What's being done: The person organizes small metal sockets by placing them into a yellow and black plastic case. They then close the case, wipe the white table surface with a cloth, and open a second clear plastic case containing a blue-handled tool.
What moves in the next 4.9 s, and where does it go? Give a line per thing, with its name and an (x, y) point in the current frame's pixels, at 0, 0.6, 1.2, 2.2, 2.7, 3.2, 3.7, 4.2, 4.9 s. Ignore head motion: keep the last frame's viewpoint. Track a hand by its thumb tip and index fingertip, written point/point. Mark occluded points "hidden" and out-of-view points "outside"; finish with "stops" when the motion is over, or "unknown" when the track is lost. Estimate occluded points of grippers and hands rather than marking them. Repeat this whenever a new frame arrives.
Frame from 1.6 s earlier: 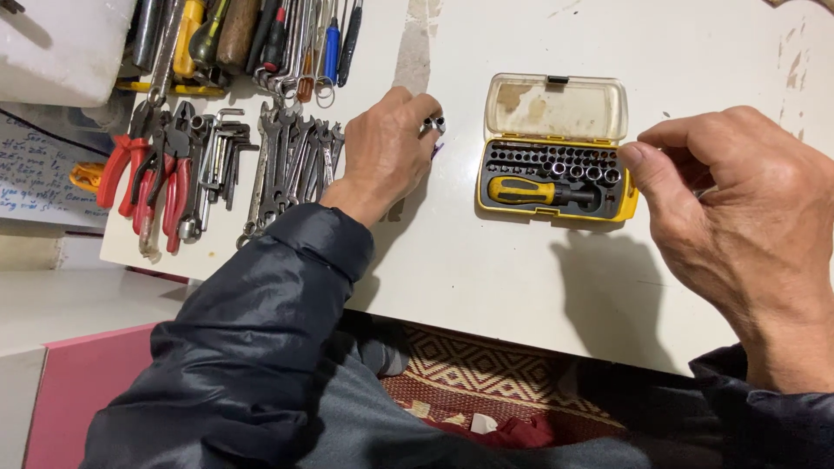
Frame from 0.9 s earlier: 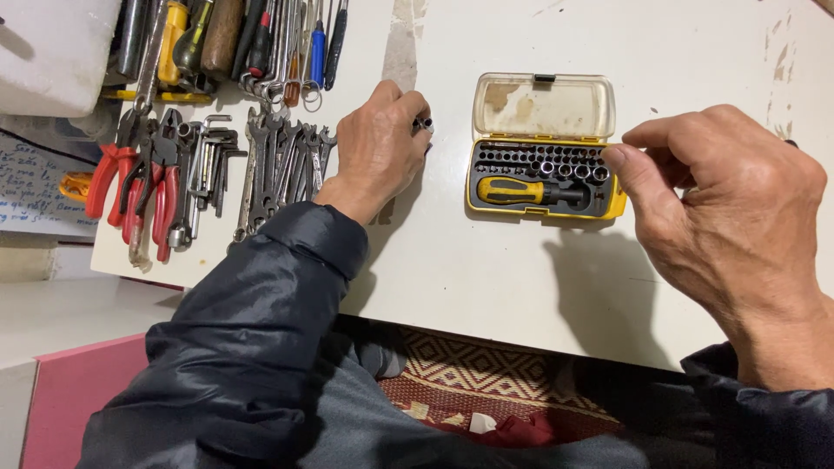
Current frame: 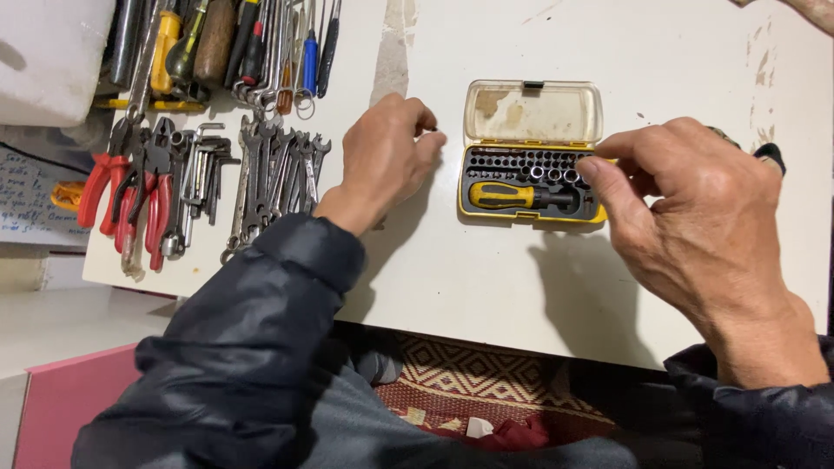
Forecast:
small metal socket: hidden (532, 170) (526, 176) (523, 179) (521, 182) (519, 177) (516, 179) (522, 177) (528, 176)
left hand: (440, 133)/(429, 132) (523, 182)/(526, 158) (519, 187)/(524, 164) (515, 188)/(524, 164) (513, 187)/(528, 163) (505, 169)/(525, 162) (505, 167)/(519, 165) (510, 172)/(517, 170) (518, 190)/(512, 181)
right hand: (593, 155)/(600, 162) (547, 176)/(530, 198) (533, 194)/(524, 183) (529, 196)/(529, 178) (523, 202)/(528, 185) (521, 197)/(520, 183) (518, 196)/(516, 183) (531, 187)/(520, 176) (540, 175)/(533, 159)

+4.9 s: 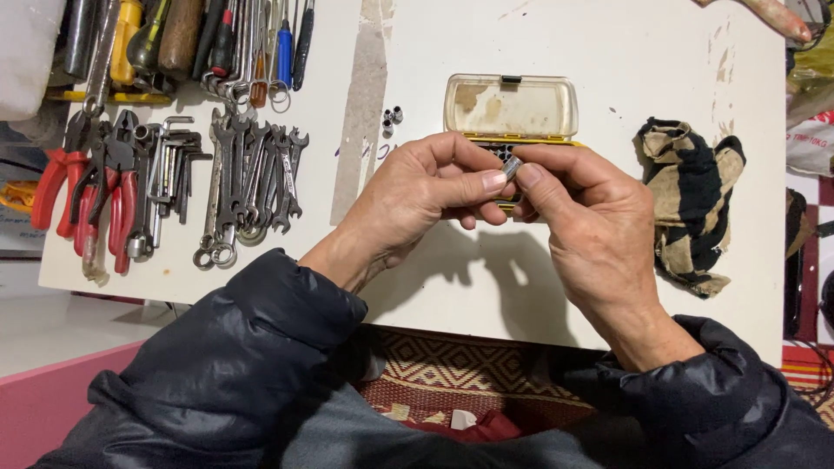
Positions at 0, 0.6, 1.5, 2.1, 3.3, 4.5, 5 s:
left hand: (502, 182)/(496, 173) (507, 186)/(494, 173) (507, 180)/(503, 165) (476, 162)/(479, 161) (489, 164)/(483, 165) (488, 165)/(489, 168) (498, 166)/(499, 150)
right hand: (523, 167)/(516, 151) (523, 170)/(515, 151) (522, 174)/(513, 146) (595, 137)/(585, 117) (596, 146)/(583, 135) (583, 155)/(569, 142) (585, 150)/(573, 137)

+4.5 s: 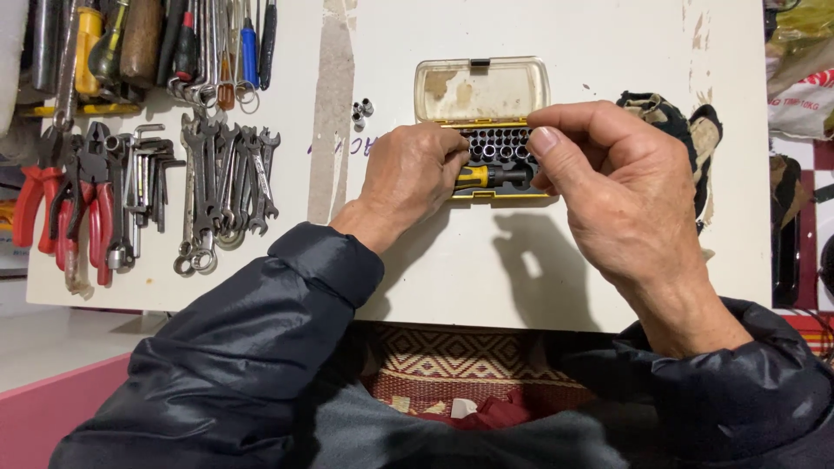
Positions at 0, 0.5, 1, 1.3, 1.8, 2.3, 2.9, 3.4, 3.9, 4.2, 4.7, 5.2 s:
small metal socket: (358, 125) (358, 125) (358, 125) (374, 127) (407, 131) (456, 137) (476, 148) (478, 144) (488, 142) (484, 152) (480, 154) (488, 155)
left hand: (460, 152)/(462, 155) (468, 153)/(468, 137) (348, 128)/(343, 118) (364, 118)/(346, 119) (366, 121)/(371, 121) (443, 137)/(444, 134) (461, 147)/(467, 145) (480, 164)/(482, 137) (471, 145)/(481, 134) (473, 150)/(495, 139) (466, 148)/(487, 166) (474, 157)/(497, 136)
right hand: (540, 135)/(527, 123) (541, 130)/(530, 117) (528, 129)/(522, 115) (524, 128)/(518, 115) (519, 133)/(511, 117) (465, 167)/(465, 123) (476, 165)/(464, 139) (480, 164)/(468, 144) (488, 158)/(476, 138) (480, 154)/(480, 138) (483, 162)/(481, 142) (480, 169)/(491, 140)

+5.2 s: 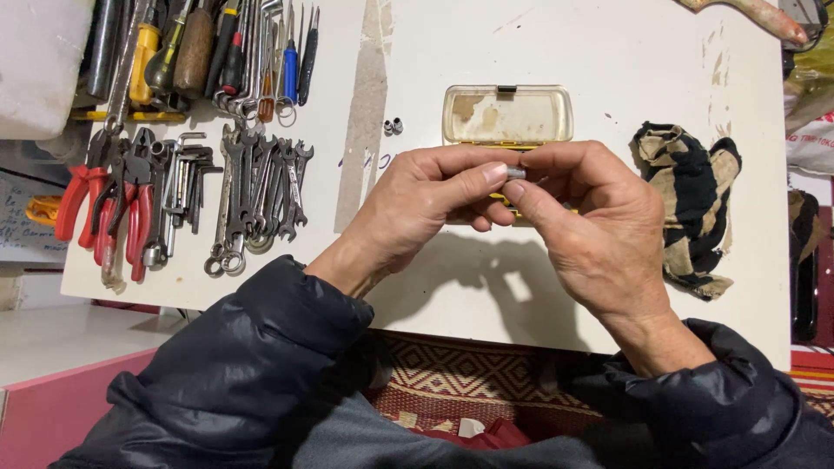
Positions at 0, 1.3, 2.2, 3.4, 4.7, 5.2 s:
small metal socket: (516, 173) (513, 174) (508, 175) (474, 165) hidden hidden
left hand: (503, 174)/(524, 156) (501, 172)/(509, 163) (504, 189)/(511, 161) (469, 164)/(479, 157) (482, 167)/(478, 168) (479, 160)/(482, 165)
right hand: (508, 185)/(520, 159) (507, 188)/(519, 169) (505, 191)/(519, 172) (549, 161)/(553, 143) (582, 150)/(580, 142) (578, 148)/(576, 140)

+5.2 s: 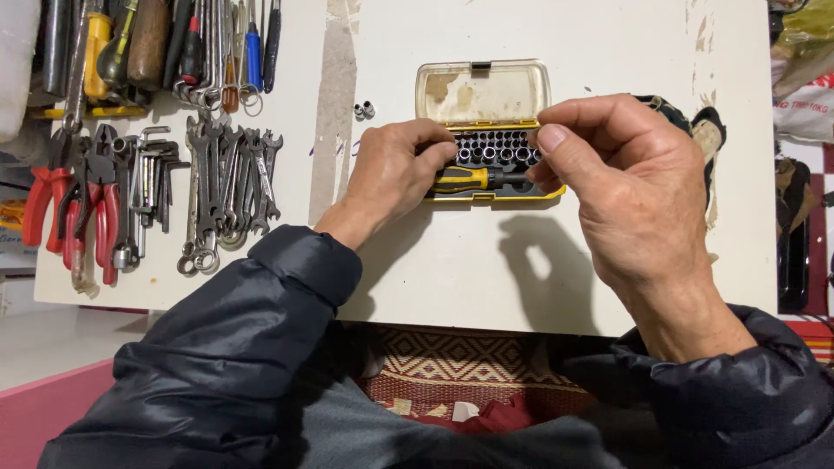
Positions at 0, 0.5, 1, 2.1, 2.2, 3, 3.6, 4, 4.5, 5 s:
small metal socket: (358, 112) (358, 112) (358, 112) (358, 112) (358, 112) (358, 112) (358, 112) (358, 111) (358, 110) (429, 103)
left hand: (453, 144)/(456, 150) (424, 114)/(425, 108) (351, 120)/(351, 97) (424, 127)/(426, 126) (434, 144)/(437, 143) (438, 152)/(438, 152) (444, 147)/(441, 149) (425, 118)/(423, 117) (361, 114)/(358, 109) (419, 104)/(429, 97)
right hand: (545, 130)/(544, 121) (529, 132)/(526, 121) (518, 130)/(514, 120) (523, 135)/(516, 128) (523, 136)/(519, 129) (522, 140)/(518, 131) (521, 142)/(516, 132) (523, 140)/(519, 132) (522, 141)/(518, 133) (506, 151)/(495, 135)

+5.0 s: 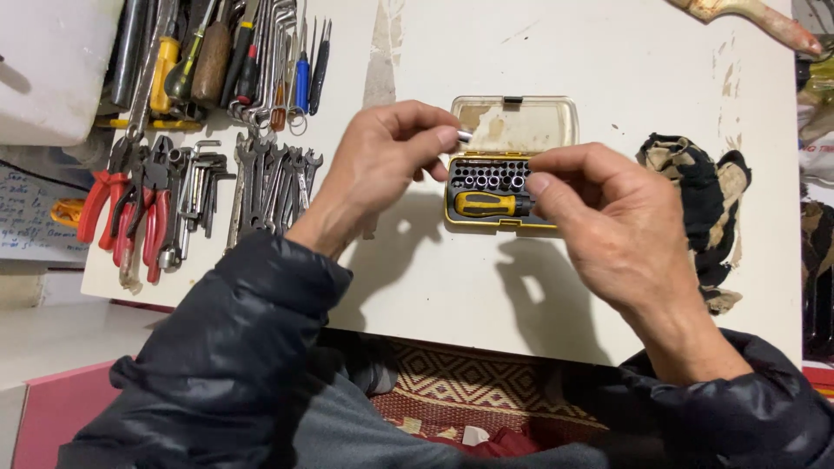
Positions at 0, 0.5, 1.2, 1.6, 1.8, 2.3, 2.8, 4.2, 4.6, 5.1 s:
small metal socket: (463, 135) (509, 172) (511, 177) hidden hidden hidden hidden (465, 176) stops
left hand: (453, 136)/(462, 130) (496, 175)/(505, 163) (496, 178)/(504, 170) (455, 165)/(461, 167) (445, 166)/(450, 175) (448, 169)/(443, 180) (443, 172)/(445, 176) (459, 176)/(448, 169) (442, 168)/(437, 173) (444, 173)/(452, 152)
right hand: (534, 184)/(524, 169) (518, 183)/(507, 174) (515, 190)/(508, 177) (532, 178)/(534, 149) (539, 177)/(540, 148) (540, 181)/(540, 149) (537, 180)/(539, 150) (573, 162)/(575, 142) (573, 185)/(588, 165) (572, 187)/(571, 171)

